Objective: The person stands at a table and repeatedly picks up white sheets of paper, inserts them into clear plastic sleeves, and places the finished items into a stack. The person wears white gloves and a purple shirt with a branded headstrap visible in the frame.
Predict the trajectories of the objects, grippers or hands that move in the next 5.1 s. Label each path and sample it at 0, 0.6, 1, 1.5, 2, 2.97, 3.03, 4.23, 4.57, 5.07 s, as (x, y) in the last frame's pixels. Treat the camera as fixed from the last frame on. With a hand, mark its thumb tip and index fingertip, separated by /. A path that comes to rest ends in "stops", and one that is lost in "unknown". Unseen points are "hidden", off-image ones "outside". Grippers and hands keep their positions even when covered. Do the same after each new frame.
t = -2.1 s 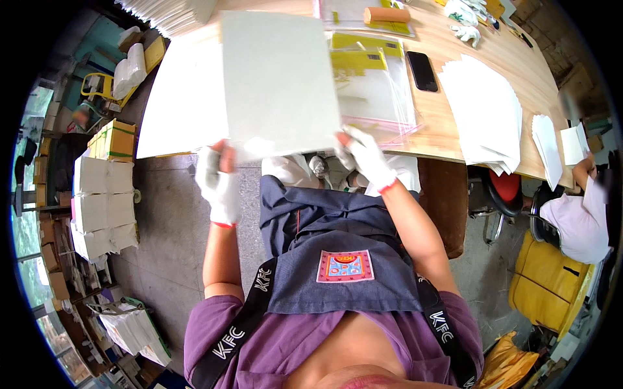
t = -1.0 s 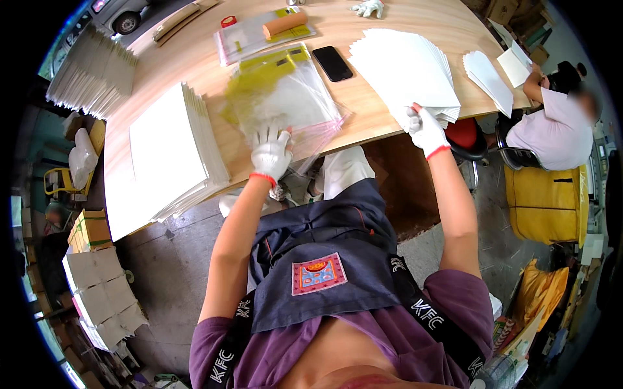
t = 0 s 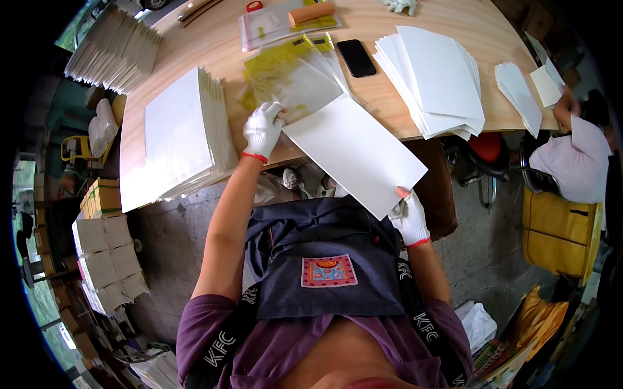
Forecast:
white paper sheet: (355, 154) (340, 153) (339, 164) (331, 166) (300, 112) (297, 114) (296, 116) (294, 105) (258, 102) (179, 131)
clear plastic sleeve: (297, 88) (288, 92) (299, 101) (290, 104) (297, 110) (296, 112) (295, 113) (293, 103) (258, 102) (179, 131)
thin adhesive backing strip: hidden hidden hidden hidden hidden (378, 148) (398, 151) hidden hidden hidden
left hand: (274, 122)/(282, 111) (299, 134)/(295, 125) (302, 151)/(314, 145) (285, 162)/(300, 156) (312, 177)/(317, 170) (281, 174)/(287, 178) (281, 176)/(286, 180) (262, 151)/(262, 142) (212, 145)/(211, 129) (156, 193)/(148, 182)
right hand: (398, 188)/(394, 183) (383, 193)/(376, 192) (383, 197)/(377, 191) (367, 204)/(363, 201) (342, 161)/(332, 154) (350, 169)/(347, 165) (381, 174)/(381, 173) (345, 149)/(341, 156) (337, 113)/(320, 125) (232, 133)/(239, 141)

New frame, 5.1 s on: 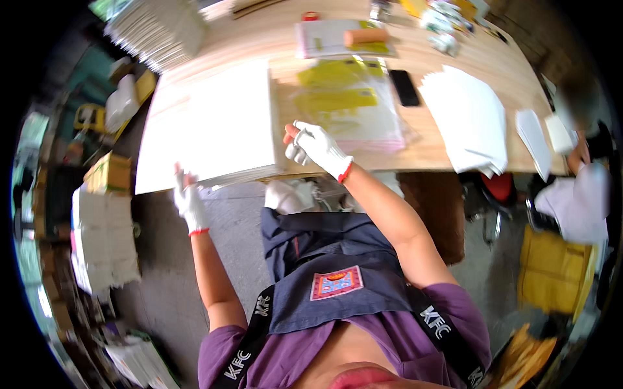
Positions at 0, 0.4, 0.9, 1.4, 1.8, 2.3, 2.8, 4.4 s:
white paper sheet: (472, 115) (478, 117) (478, 138) (472, 138) (405, 193) (404, 175) (400, 176) (356, 135)
clear plastic sleeve: (349, 107) (349, 107) (356, 109) (354, 112) (358, 108) (363, 98) (356, 103) (355, 132)
left hand: (187, 180)/(179, 167) (307, 209)/(304, 191) (346, 143)/(349, 128) (334, 143)/(341, 134) (332, 146)/(340, 137) (334, 142)/(353, 125) (351, 152)/(335, 136) (319, 190)/(319, 189)
right hand: (291, 134)/(294, 144) (465, 150)/(466, 142) (458, 187)/(463, 187) (486, 178)/(486, 174) (443, 216)/(437, 211) (437, 209)/(434, 203) (436, 211)/(433, 205) (444, 239)/(449, 240)

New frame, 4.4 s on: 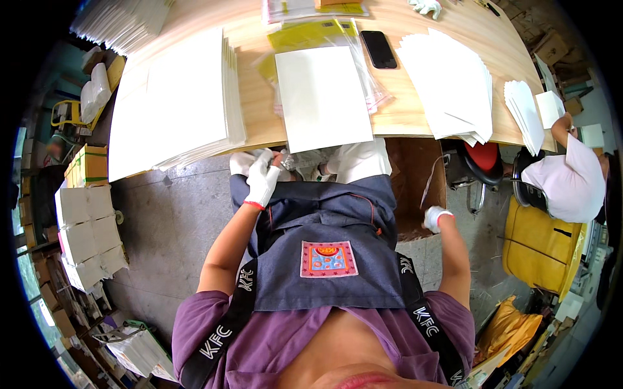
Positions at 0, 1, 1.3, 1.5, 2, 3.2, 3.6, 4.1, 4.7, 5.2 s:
white paper sheet: (323, 98) (266, 88) (182, 96) stops
clear plastic sleeve: (321, 95) (266, 88) (182, 96) stops
white paper sheet: (459, 80) (459, 80) (459, 80) (459, 80) (458, 81) (410, 126) (362, 147) (368, 130) (360, 128) (313, 80)
clear plastic sleeve: hidden hidden (322, 73) (322, 73) (322, 73) (307, 71) (318, 67) (319, 59) (311, 64) (313, 78)
left hand: (285, 158)/(286, 157) (218, 149)/(215, 135) (149, 154)/(144, 143) (151, 164)/(144, 156) (281, 164)/(283, 150) (304, 102)/(306, 95) (289, 100)/(296, 87) (289, 90)/(306, 78) (321, 117)/(336, 115) (318, 142)/(323, 141)
right hand: (423, 208)/(428, 209) (327, 136)/(319, 134) (223, 114)/(231, 126) (257, 112)/(264, 128) (446, 114)/(448, 110) (456, 169)/(452, 152) (412, 177)/(403, 165) (404, 171)/(403, 170) (397, 170)/(390, 159) (339, 146)/(332, 135)

